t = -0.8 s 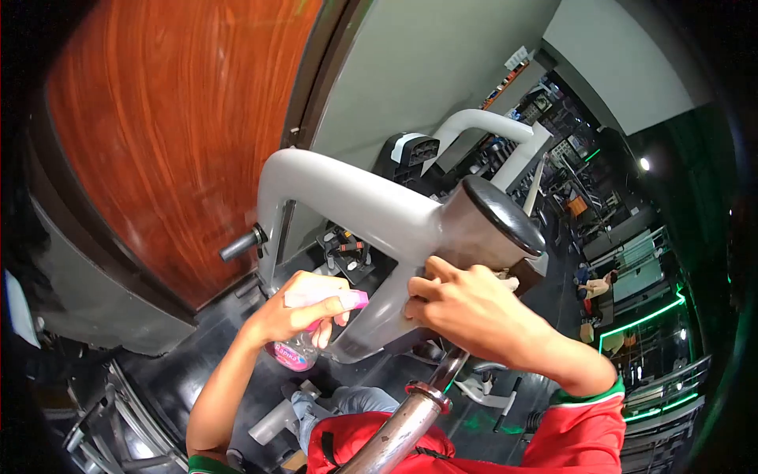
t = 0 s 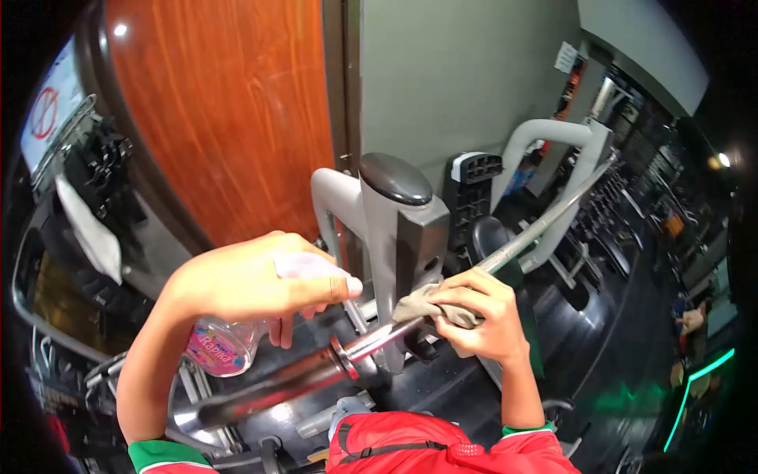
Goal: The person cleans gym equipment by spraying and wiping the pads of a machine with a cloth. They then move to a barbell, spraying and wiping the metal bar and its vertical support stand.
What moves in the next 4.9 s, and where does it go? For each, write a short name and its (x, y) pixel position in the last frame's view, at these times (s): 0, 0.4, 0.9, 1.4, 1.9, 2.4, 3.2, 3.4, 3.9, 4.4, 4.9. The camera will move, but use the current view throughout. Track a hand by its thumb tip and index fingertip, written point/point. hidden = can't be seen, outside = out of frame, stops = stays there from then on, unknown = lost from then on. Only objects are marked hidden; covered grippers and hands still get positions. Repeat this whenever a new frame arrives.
pink spray bottle: (243, 329) (370, 449) (401, 407) (380, 391) (366, 406) (367, 413) (368, 421) (372, 419) (392, 405) (405, 392) (401, 403)
beige cleaning cloth: (441, 307) (458, 329) (462, 361) (428, 376) (437, 344) (442, 348) (430, 350) (432, 353) (438, 362) (448, 342) (423, 336)
left hand: (364, 289)/(319, 316) (430, 383)/(415, 386) (405, 369)/(404, 371) (379, 364)/(382, 362) (365, 381)/(371, 383) (367, 390)/(372, 392) (361, 395)/(367, 399) (365, 394)/(371, 397) (395, 379)/(397, 382) (409, 362)/(407, 368) (400, 378)/(398, 380)
right hand: (440, 315)/(435, 296) (459, 333)/(462, 317) (468, 353)/(460, 342) (431, 384)/(432, 366) (392, 343)/(390, 330) (395, 346)/(393, 332) (393, 359)/(393, 354) (397, 357)/(396, 350) (442, 364)/(428, 356) (449, 351)/(457, 331) (434, 338)/(424, 331)

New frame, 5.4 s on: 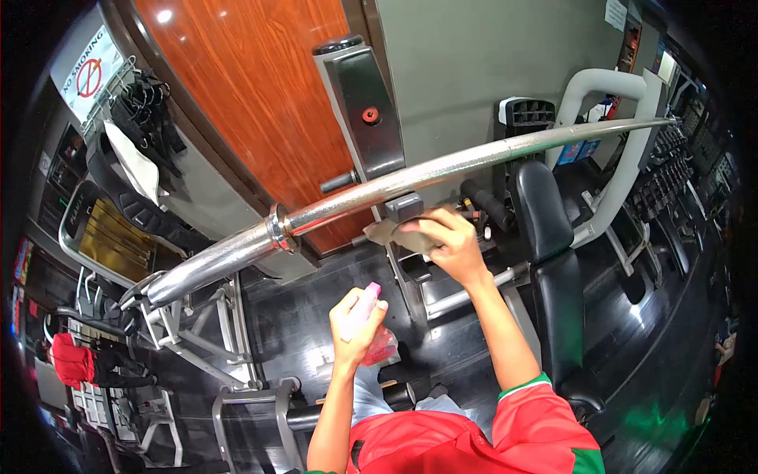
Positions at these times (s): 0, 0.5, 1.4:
pink spray bottle: (375, 332) (381, 337) (377, 347)
beige cleaning cloth: (405, 237) (421, 259) (458, 303)
left hand: (383, 303)/(379, 305) (385, 308)/(385, 307) (381, 318)/(382, 319)
right hand: (430, 243)/(408, 225) (437, 264)/(415, 250) (462, 301)/(452, 284)

